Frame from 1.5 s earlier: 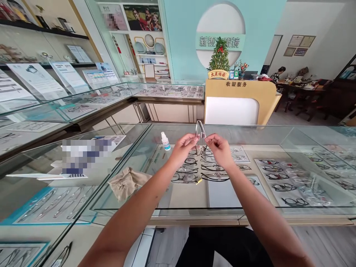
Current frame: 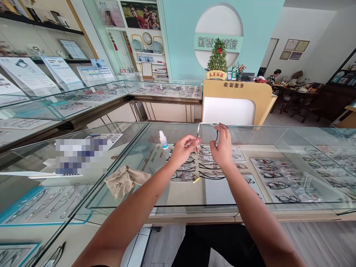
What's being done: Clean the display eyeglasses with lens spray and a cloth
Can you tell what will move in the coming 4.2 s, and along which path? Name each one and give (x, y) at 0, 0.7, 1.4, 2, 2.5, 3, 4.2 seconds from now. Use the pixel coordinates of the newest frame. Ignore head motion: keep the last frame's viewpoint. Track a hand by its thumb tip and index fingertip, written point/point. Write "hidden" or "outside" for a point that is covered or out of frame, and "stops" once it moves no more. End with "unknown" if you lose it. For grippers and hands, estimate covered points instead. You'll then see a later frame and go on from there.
thin-framed eyeglasses: (208, 126) (206, 121) (220, 126) (222, 125) (224, 125) (226, 124) (213, 125)
small white spray bottle with blue label: (164, 140) (164, 140) (164, 140) (164, 140) (164, 140) hidden (182, 138)
left hand: (200, 140)/(198, 143) (196, 137)/(193, 140) (194, 138)/(196, 135) (154, 124)/(152, 122) (169, 140)/(164, 133) unknown
right hand: (215, 141)/(213, 128) (204, 142)/(206, 135) (200, 142)/(198, 138) (203, 141)/(200, 137) (205, 139)/(202, 138) (206, 138)/(203, 136) (202, 139)/(196, 139)

